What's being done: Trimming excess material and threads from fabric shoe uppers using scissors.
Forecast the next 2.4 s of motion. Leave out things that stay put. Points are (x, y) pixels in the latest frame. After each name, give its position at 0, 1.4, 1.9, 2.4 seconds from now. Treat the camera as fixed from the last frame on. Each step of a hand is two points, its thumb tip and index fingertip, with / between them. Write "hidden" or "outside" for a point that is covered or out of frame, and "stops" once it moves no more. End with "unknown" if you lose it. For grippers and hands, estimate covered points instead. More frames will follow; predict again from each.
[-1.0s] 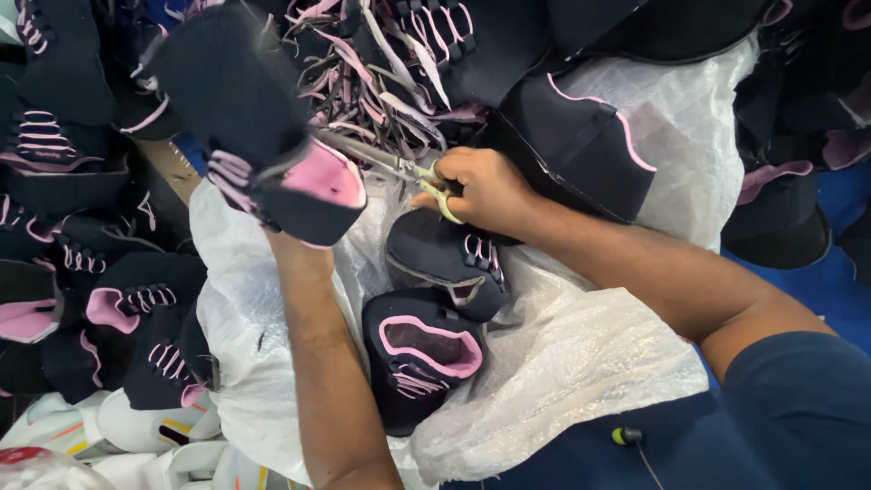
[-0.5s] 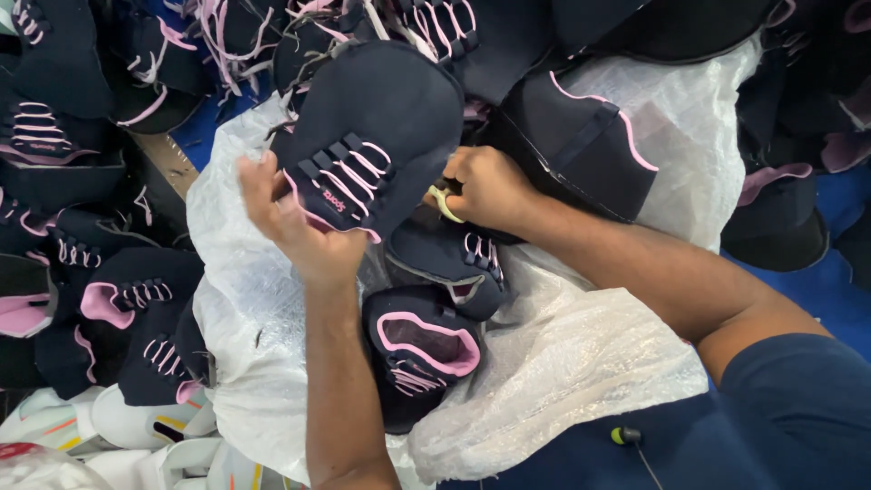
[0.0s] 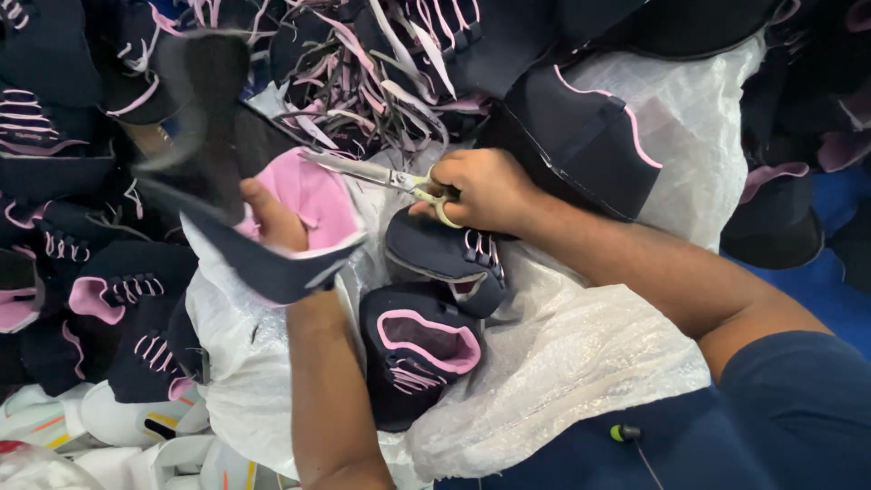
navy shoe upper with pink lining and laces: (252, 184) (313, 203) (366, 153) (283, 176)
scissors with pale yellow handles: (399, 180) (407, 169) (442, 182) (406, 159)
left hand: (252, 184)/(217, 196) (313, 186)/(350, 168) (361, 198)/(289, 145) (293, 207)/(300, 155)
right hand: (421, 215)/(442, 191) (413, 218)/(446, 192) (422, 191)/(441, 178) (413, 203)/(440, 180)

